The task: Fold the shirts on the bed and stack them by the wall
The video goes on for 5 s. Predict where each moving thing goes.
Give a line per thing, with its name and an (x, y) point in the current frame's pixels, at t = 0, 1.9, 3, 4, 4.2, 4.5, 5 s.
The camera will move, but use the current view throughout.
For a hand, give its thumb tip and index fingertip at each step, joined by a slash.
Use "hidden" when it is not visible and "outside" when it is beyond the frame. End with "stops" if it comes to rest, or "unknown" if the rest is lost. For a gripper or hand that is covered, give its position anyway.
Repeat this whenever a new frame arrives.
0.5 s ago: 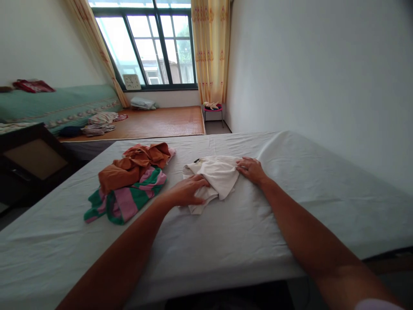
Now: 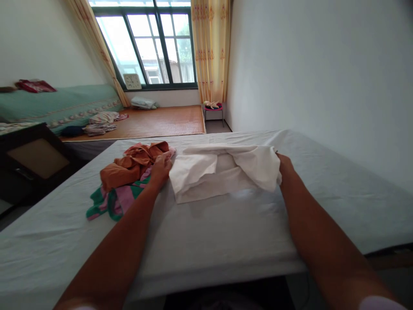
white T-shirt with cartoon print: (225, 171) (222, 156) (219, 162) (219, 178) (222, 180) (224, 167) (224, 167)

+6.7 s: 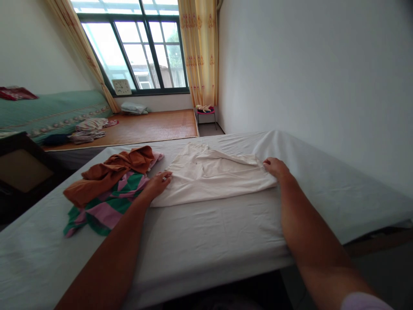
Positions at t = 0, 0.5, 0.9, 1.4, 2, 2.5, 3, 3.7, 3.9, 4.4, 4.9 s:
left hand: (172, 179)/(173, 175) (175, 180)/(177, 176) (177, 180)/(181, 174) (205, 194)/(204, 181) (192, 186)/(191, 176) (184, 180)/(184, 173) (192, 186)/(193, 177) (178, 180)/(177, 174) (179, 172)/(177, 174) (189, 151)/(185, 149) (190, 140)/(188, 140)
right hand: (264, 165)/(263, 165) (260, 161)/(262, 160) (261, 165)/(263, 163) (212, 189)/(207, 178) (242, 168)/(242, 163) (249, 161)/(247, 155) (231, 174)/(228, 168) (249, 161)/(249, 154) (250, 160)/(254, 146) (252, 150)/(251, 153) (252, 145)/(253, 148)

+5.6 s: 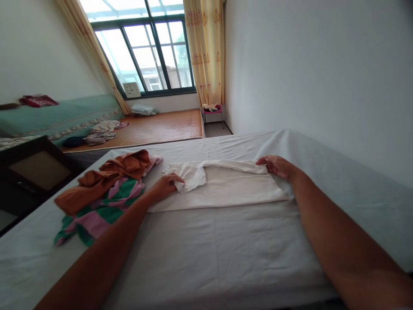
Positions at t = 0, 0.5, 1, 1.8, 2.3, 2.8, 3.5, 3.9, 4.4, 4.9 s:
white T-shirt with cartoon print: (219, 185) (216, 186) (215, 186) (213, 185) (215, 186) (214, 186) (211, 186) stops
left hand: (180, 186)/(183, 184) (172, 188)/(174, 187) (165, 198)/(170, 194) (165, 170)/(172, 173) (164, 184)/(159, 188) (183, 189)/(186, 183) (198, 192)/(200, 194) (189, 193)/(195, 183) stops
right hand: (262, 162)/(260, 163) (261, 163)/(261, 160) (262, 159)/(259, 158) (254, 161)/(250, 159) (257, 171)/(262, 174) (242, 173)/(239, 170) (239, 172)/(235, 168) (251, 173)/(252, 166) (263, 166)/(275, 170) (255, 166)/(258, 164)

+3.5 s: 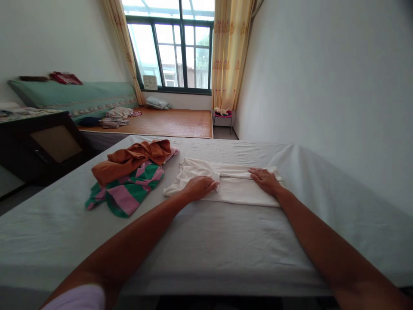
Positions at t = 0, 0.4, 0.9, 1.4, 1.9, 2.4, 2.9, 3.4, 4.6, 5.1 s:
white T-shirt with cartoon print: (226, 183) (225, 183) (225, 184) (223, 183) (212, 183) (213, 181) (199, 182) (188, 177) (193, 180) (233, 162)
left hand: (217, 184)/(217, 187) (206, 185)/(210, 177) (205, 185)/(210, 178) (205, 185)/(209, 178) (204, 186)/(209, 179) (203, 185)/(208, 181) (188, 165)/(191, 165) (184, 169)/(185, 163) (190, 174)/(192, 167) (191, 171)/(192, 167)
right hand: (253, 175)/(248, 171) (263, 177)/(264, 172) (276, 172)/(286, 178) (268, 171)/(271, 170) (228, 165)/(231, 167) (245, 176)/(244, 172) (224, 169)/(225, 162) (200, 159)/(201, 156) (198, 175)/(201, 174) (240, 155)/(245, 147)

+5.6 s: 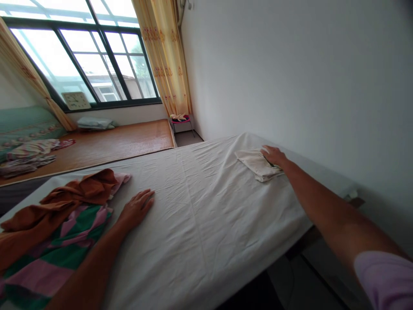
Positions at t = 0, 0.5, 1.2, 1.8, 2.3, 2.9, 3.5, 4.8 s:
orange T-shirt with cartoon print: (58, 207) (58, 207) (58, 207) (58, 207) (58, 207) (58, 207) (58, 207) (173, 199)
left hand: (153, 201)/(155, 194) (144, 196)/(142, 188) (149, 211)/(151, 198) (141, 216)/(147, 203) (139, 243)/(144, 222) (135, 246)/(140, 222) (132, 268)/(145, 246) (144, 200)/(148, 195)
right hand: (263, 152)/(263, 148) (261, 163)/(261, 158) (220, 175)/(218, 168) (212, 182)/(211, 174) (178, 161)/(179, 156) (169, 165)/(172, 159) (170, 223)/(164, 212) (188, 196)/(185, 191)

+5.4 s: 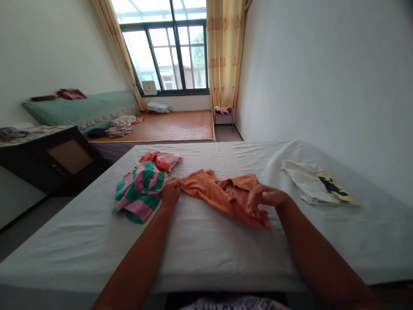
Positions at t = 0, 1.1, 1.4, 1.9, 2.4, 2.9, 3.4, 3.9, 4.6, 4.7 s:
orange T-shirt with cartoon print: (226, 195) (229, 202) (229, 201) (222, 193) (219, 195) (216, 194) (216, 195) (216, 207) (217, 190) (217, 190)
left hand: (177, 186)/(185, 186) (180, 175)/(184, 175) (205, 182)/(208, 176) (181, 166)/(181, 157) (181, 190)/(187, 182) (176, 202)/(180, 197) (175, 206)/(179, 204) (174, 209)/(177, 210) (182, 195)/(183, 186) (182, 197)/(183, 189)
right hand: (255, 189)/(249, 191) (261, 170)/(264, 167) (256, 184)/(253, 174) (256, 171)/(256, 162) (247, 183)/(243, 180) (257, 220)/(250, 214) (267, 230)/(252, 224) (267, 219)/(264, 222) (258, 198)/(253, 182) (258, 193)/(253, 184)

